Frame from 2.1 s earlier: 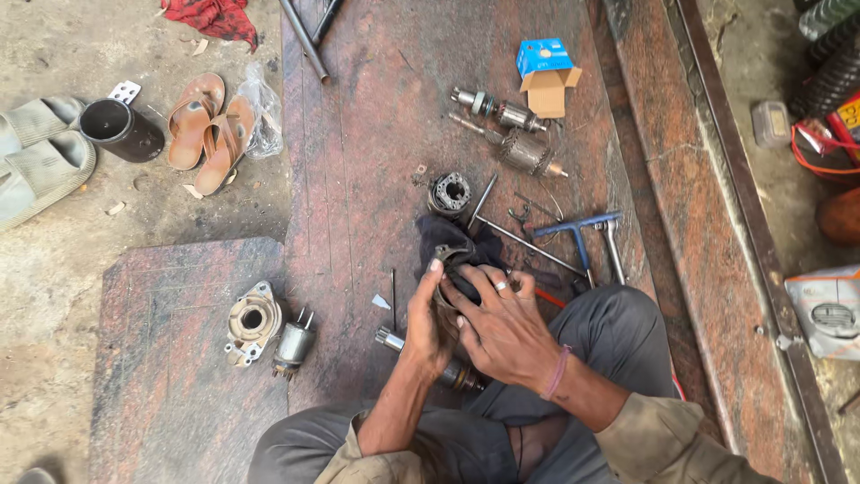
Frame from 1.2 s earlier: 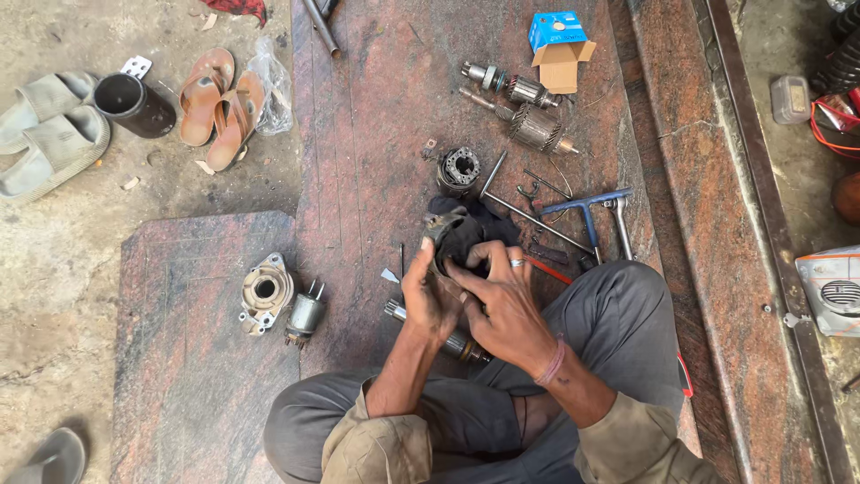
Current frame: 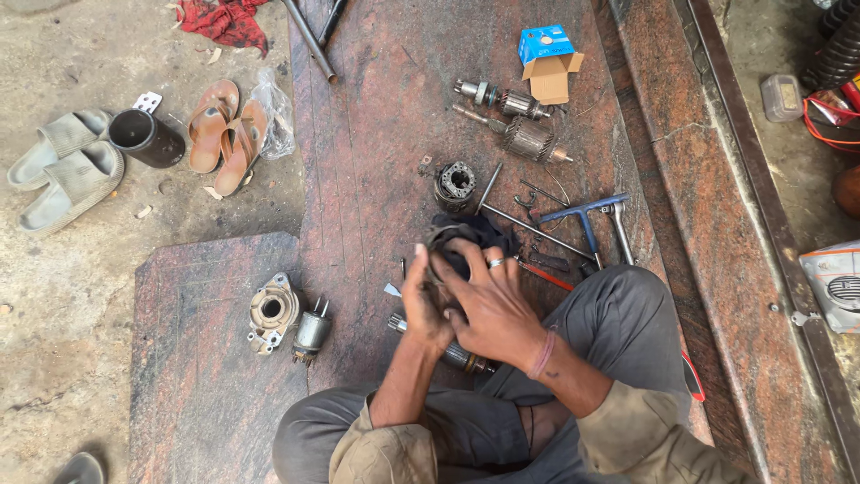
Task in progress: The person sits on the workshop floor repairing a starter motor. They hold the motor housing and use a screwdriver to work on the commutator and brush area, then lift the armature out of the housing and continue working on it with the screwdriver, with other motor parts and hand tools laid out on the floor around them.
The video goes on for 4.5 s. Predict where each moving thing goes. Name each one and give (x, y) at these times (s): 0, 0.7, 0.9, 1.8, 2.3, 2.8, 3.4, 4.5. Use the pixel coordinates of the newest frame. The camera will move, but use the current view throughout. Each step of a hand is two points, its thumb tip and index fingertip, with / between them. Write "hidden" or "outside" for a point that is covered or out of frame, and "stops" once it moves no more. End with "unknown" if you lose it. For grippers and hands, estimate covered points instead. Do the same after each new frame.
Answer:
dark cleaning rag: (473, 242) (585, 239) (647, 231) (606, 245) (631, 253) (480, 326) hidden (692, 221)
round metal end cap: (446, 263) (423, 241) (424, 239) (349, 279) stops
armature with yellow band and pinion shaft: (454, 352) (454, 352) (454, 352) (454, 352) (452, 353) (435, 404) (472, 404) (429, 384)
left hand: (415, 250)/(453, 243) (387, 228)/(437, 223) (386, 226)/(431, 217) (383, 299)/(383, 272) (421, 342)/(428, 319) (434, 392)/(417, 350) (446, 377)/(441, 345) (425, 357)/(397, 342)
right hand: (454, 312)/(438, 256) (688, 209)/(686, 212) (760, 198)/(754, 201) (648, 208)/(650, 201) (685, 257)/(681, 241) (467, 392)/(447, 388) (450, 331)/(445, 345) (668, 235)/(674, 203)

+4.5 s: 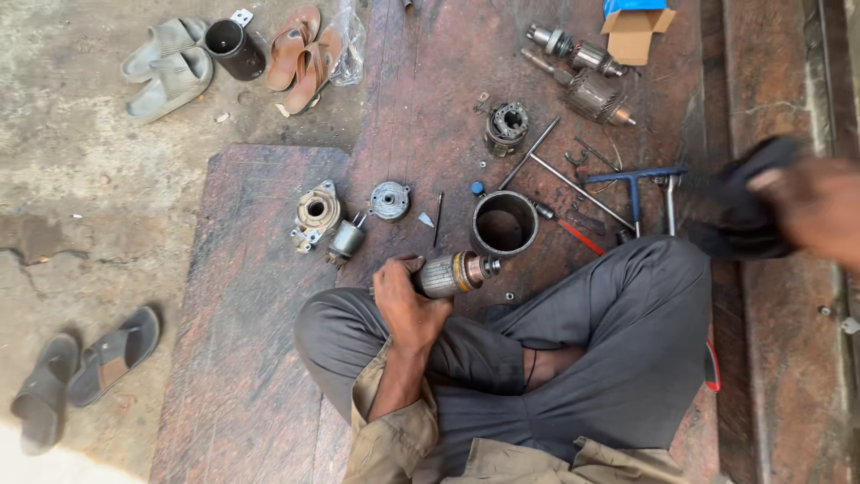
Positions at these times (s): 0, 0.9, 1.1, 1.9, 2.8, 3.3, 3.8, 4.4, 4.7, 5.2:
dark cleaning rag: (752, 202) (692, 223) stops
armature with yellow band and pinion shaft: (441, 277) (489, 239) (492, 223) (495, 221) (491, 216) (492, 217) (489, 213) (493, 220) (493, 219) (491, 210)
thin red-orange blade tool: (580, 237) (564, 239) (567, 238) (555, 205) (515, 244) (512, 225) (516, 247) (507, 229) (517, 235) (509, 219)
left hand: (444, 287)/(421, 264) (475, 264)/(496, 239) (489, 238)/(513, 221) (489, 244)/(518, 225) (494, 252)/(519, 225) (489, 262)/(516, 220) (488, 260)/(519, 213) (491, 263)/(520, 219) (493, 263)/(523, 206) (498, 249)/(524, 201)
right hand: (723, 222)/(739, 191) (577, 248)/(587, 239) (579, 252)/(587, 244) (571, 216)/(566, 214) (528, 254)/(524, 246) (528, 247)/(526, 239) (529, 255)/(523, 255) (528, 246)/(522, 243) (536, 248)/(529, 241) (532, 239)/(527, 233)

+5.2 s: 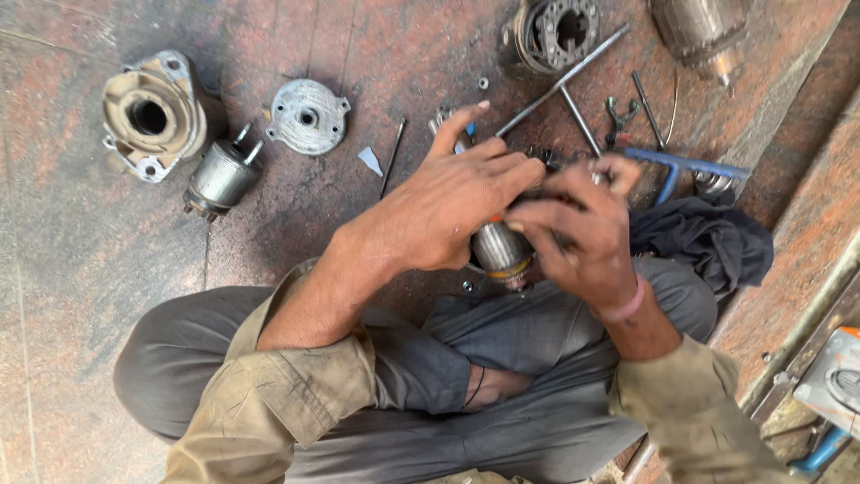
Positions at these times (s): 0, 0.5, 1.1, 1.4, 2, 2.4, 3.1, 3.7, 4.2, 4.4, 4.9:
armature with yellow band and pinion shaft: (494, 237) (497, 234) (494, 239) (486, 240) (486, 238) (489, 236) (493, 232) (490, 215) (497, 238) (494, 248) (495, 250)
thin red-orange blade tool: (505, 216) (509, 253) (510, 218) (507, 232) (508, 250) (511, 248) (551, 215) (594, 182) (584, 218) (534, 258) (520, 252)
left hand: (470, 233)/(533, 184) (474, 272)/(538, 174) (469, 272)/(530, 195) (469, 259)/(521, 211) (459, 245)/(527, 192) (464, 256)/(513, 190) (460, 256)/(519, 205) (513, 278)/(529, 265) (473, 277)/(527, 250) (460, 263)/(527, 230) (509, 198)/(545, 160)
right hand: (520, 228)/(518, 225) (523, 246)/(514, 244) (525, 229)/(526, 222) (518, 238)/(515, 235) (520, 245)/(513, 239) (520, 246)/(520, 237) (550, 218)/(560, 205) (585, 186)/(597, 173) (578, 222)/(588, 209) (536, 264)/(544, 253) (521, 254)/(524, 243)

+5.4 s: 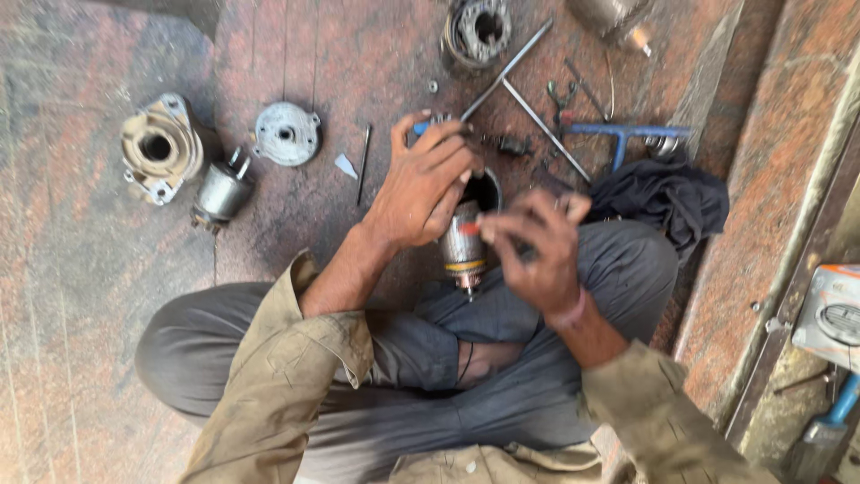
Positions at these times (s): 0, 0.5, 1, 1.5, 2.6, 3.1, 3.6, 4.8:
armature with yellow band and pinion shaft: (462, 235) (460, 236) (458, 222) (440, 185) (428, 136) (435, 153) (447, 158) (452, 180)
thin red-orange blade tool: (481, 227) (477, 247) (482, 218) (510, 165) (545, 170) (590, 188) (477, 170) (479, 183)
left hand: (462, 189)/(474, 170) (463, 184)/(471, 171) (450, 168)/(462, 144) (446, 240)/(442, 229) (434, 171)/(435, 162) (436, 187)/(438, 180) (452, 216)/(445, 212) (445, 248)/(436, 246)
right hand: (485, 231)/(487, 223) (486, 242)/(482, 232) (483, 230)/(485, 219) (514, 172)/(519, 161) (550, 180)/(559, 161) (597, 192)/(601, 174) (427, 196)/(458, 185) (426, 211)/(477, 193)

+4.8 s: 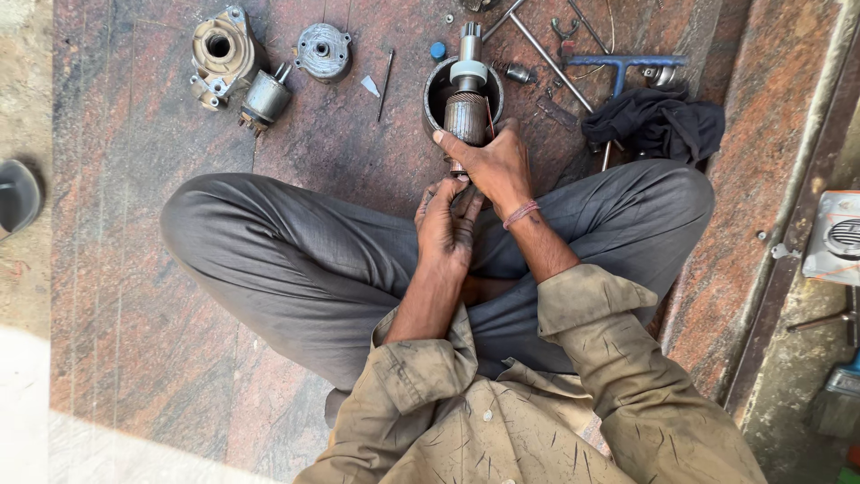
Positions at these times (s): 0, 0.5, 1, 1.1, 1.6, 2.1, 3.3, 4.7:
left hand: (457, 183)/(449, 183) (449, 182)/(433, 194) (450, 184)/(447, 182) (454, 182)/(450, 177) (465, 177)/(462, 175) (463, 188)/(459, 185) (470, 178)/(453, 169) (421, 128)/(480, 56)
right hand: (439, 141)/(490, 137) (432, 137)/(482, 134) (441, 131)/(474, 130) (442, 131)/(478, 128) (450, 134)/(470, 125) (445, 129)/(468, 144) (444, 123)/(470, 132) (482, 124)/(500, 131)

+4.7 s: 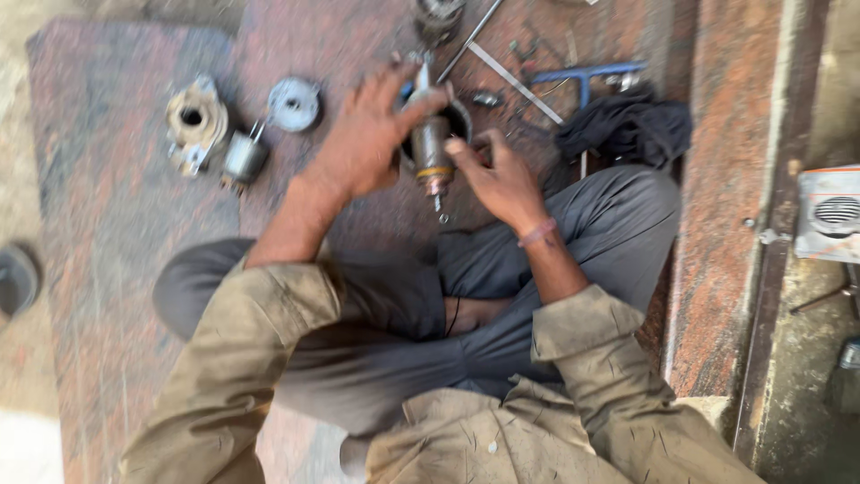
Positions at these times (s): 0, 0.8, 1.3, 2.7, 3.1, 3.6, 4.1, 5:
armature with yellow band and pinion shaft: (430, 145) (446, 159) (450, 161) (453, 156) (453, 156) (456, 154) (457, 150) (457, 144)
thin red-orange blade tool: hidden (490, 165) (503, 177) (503, 177) hidden hidden hidden hidden
small dark sandpaper strip: (536, 133) (536, 133) (529, 129) (492, 147) (491, 152) (493, 155) (492, 152) hidden
left hand: (399, 164)/(445, 90) (421, 188)/(465, 147) (421, 180)/(464, 145) (463, 192)/(457, 134) (457, 191)/(453, 136) (459, 185)/(453, 134) (460, 182)/(451, 133) (470, 185)/(456, 130)
right hand: (458, 150)/(477, 152) (497, 179)/(495, 166) (529, 149)/(532, 132) (490, 175)/(500, 161) (493, 165)/(487, 168) (496, 160)/(491, 163) (493, 147)/(487, 158) (496, 157)/(500, 138)

